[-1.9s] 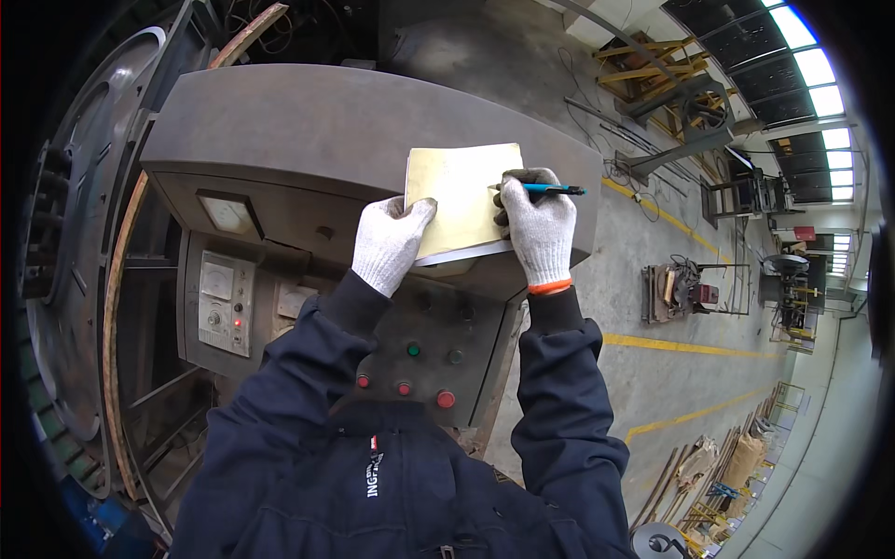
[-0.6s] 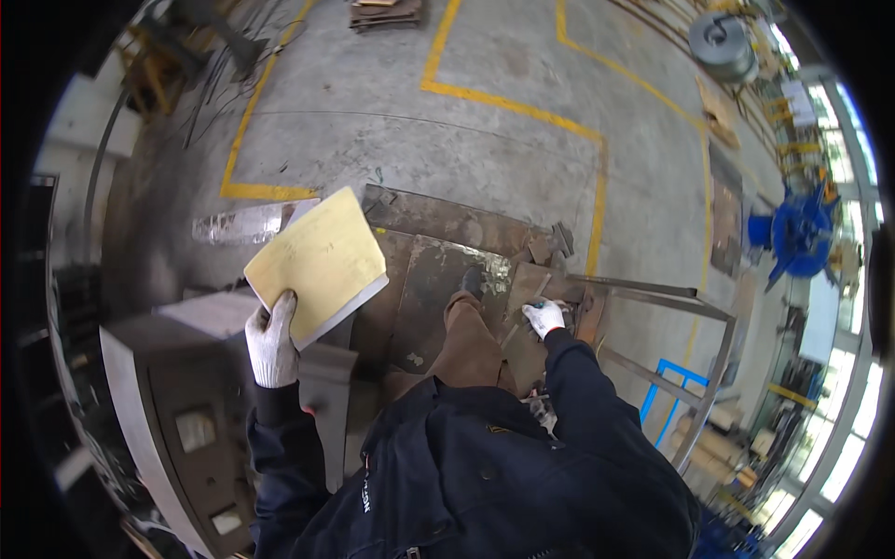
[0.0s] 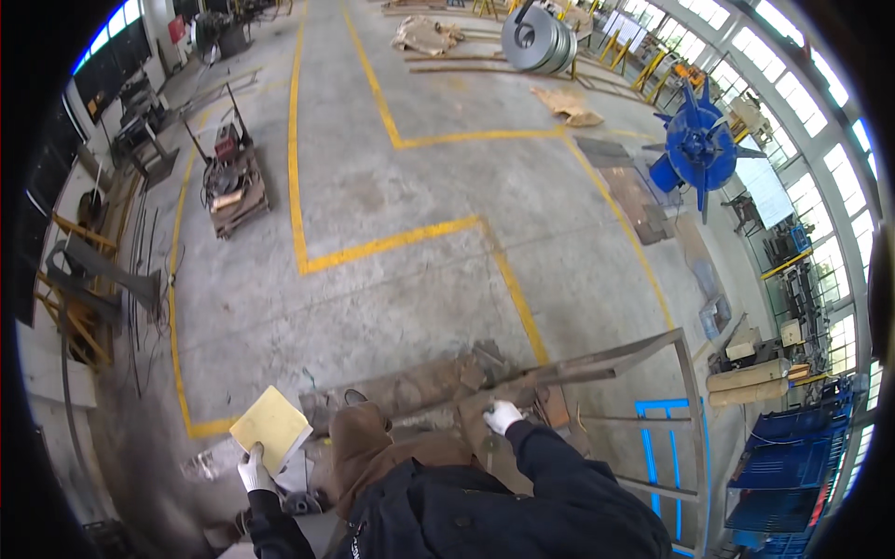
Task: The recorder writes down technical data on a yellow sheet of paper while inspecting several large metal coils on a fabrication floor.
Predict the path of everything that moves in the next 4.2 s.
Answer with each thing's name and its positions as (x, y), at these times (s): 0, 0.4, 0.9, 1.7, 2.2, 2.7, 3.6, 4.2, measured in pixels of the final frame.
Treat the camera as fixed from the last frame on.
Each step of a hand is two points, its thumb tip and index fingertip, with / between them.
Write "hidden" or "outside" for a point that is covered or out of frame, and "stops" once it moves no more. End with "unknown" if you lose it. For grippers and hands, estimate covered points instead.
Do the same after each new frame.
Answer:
yellow paper notepad: (271, 429) (278, 370) (274, 321) (337, 172) (397, 63) (404, 53) (437, 21) (460, 15)
teal and black pen: (468, 365) (460, 312) (452, 255) (430, 132) (440, 100) (447, 80) (465, 45) (470, 32)
left hand: (256, 443)/(259, 440) (265, 385)/(259, 382) (262, 327)/(264, 331) (334, 169)/(332, 173) (390, 63)/(391, 66) (397, 51)/(396, 55) (432, 19)/(432, 21) (456, 13)/(457, 15)
right hand: (483, 415)/(488, 411) (450, 393)/(455, 393) (443, 258)/(449, 270) (423, 130)/(426, 135) (443, 130)/(447, 134) (443, 79)/(443, 81) (463, 44)/(462, 46) (469, 31)/(468, 33)

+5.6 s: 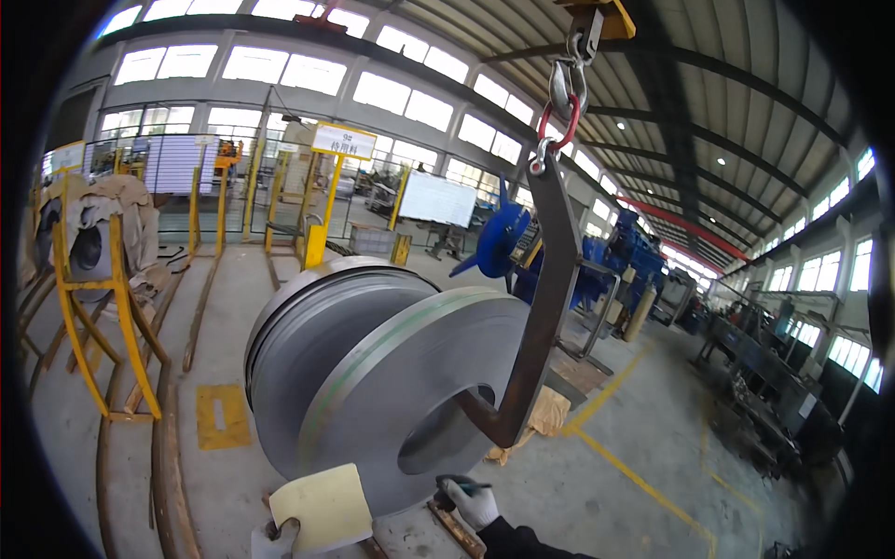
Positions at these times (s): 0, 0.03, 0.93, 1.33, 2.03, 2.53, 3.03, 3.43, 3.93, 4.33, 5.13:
yellow paper notepad: (322, 510) (307, 505) (304, 389) (348, 368) (367, 349) stops
teal and black pen: (468, 486) (459, 481) (384, 422) (369, 390) (365, 369) (360, 366) (365, 370) (360, 372) (358, 366) stops
left hand: (283, 525)/(284, 518) (275, 519)/(277, 511) (278, 381)/(284, 388) (327, 360)/(332, 370) (346, 343)/(343, 350) stops
right hand: (437, 483)/(431, 481) (434, 479)/(428, 477) (369, 409)/(371, 400) (358, 378)/(367, 371) (360, 356)/(369, 355) (357, 355)/(365, 353) (361, 358)/(370, 359) (359, 362)/(366, 360) (356, 357)/(363, 355) stops

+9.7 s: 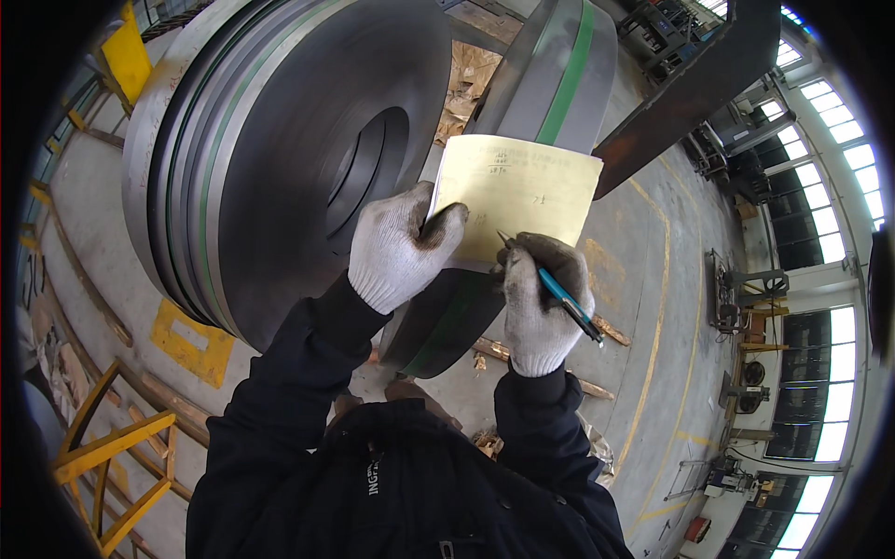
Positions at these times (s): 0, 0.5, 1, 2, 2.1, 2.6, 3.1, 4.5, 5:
yellow paper notepad: (512, 201) (498, 216) (385, 285) (293, 386) (300, 387) (303, 385) (223, 352) (174, 337) (137, 281)
teal and black pen: (552, 288) (560, 324) (532, 366) (393, 386) (388, 391) (386, 384) (285, 368) (228, 358) (174, 305)
left hand: (459, 212)/(441, 210) (451, 225)/(439, 213) (333, 308)/(333, 293) (267, 415)/(273, 400) (272, 417)/(276, 402) (278, 419)/(281, 403) (201, 388)/(214, 379) (155, 363)/(166, 355) (121, 296)/(134, 297)
right hand: (515, 254)/(523, 243) (527, 293)/(535, 281) (509, 347)/(509, 328) (353, 386)/(351, 356) (348, 398)/(345, 369) (345, 400)/(336, 375) (248, 370)/(250, 350) (194, 352)/(201, 334) (154, 291)/(168, 278)

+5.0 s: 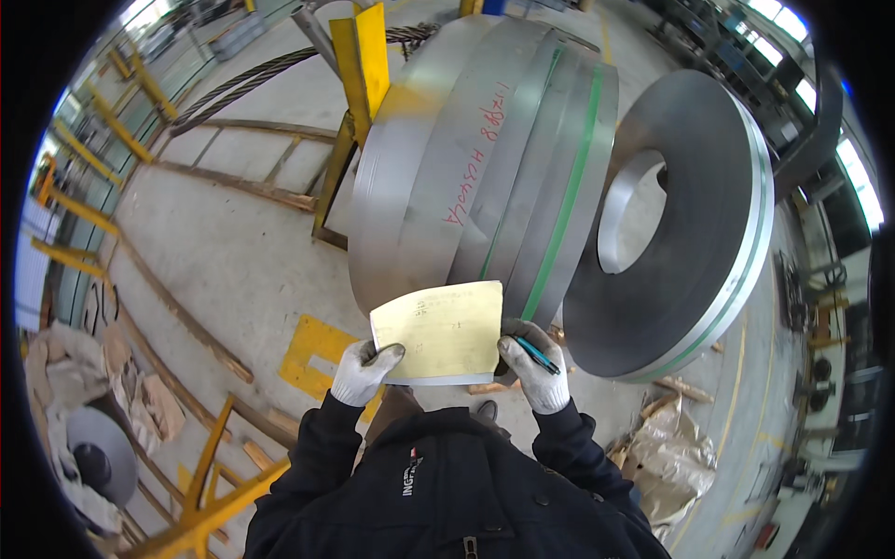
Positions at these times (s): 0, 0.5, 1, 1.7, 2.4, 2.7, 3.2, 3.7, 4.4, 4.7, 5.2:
yellow paper notepad: (438, 333) (362, 274) (348, 255) (435, 203) (440, 211) (434, 209) (446, 198) stops
teal and black pen: (534, 354) (495, 352) (488, 331) (438, 276) (453, 257) (456, 259) (446, 254) (453, 232) (444, 234) (443, 226) (443, 227)
left hand: (400, 350)/(402, 348) (322, 291)/(331, 290) (307, 271)/(314, 268) (395, 193)/(404, 198) (401, 204)/(407, 209) (399, 190)/(391, 203) (422, 171)/(402, 175) stops
right hand: (503, 343)/(500, 328) (471, 334)/(473, 314) (469, 322)/(469, 304) (427, 248)/(445, 239) (441, 232)/(458, 225) (448, 235)/(461, 229) (441, 227)/(460, 224) (444, 204)/(457, 203) (437, 210)/(450, 206) (436, 202)/(445, 198) (435, 201)/(444, 199)

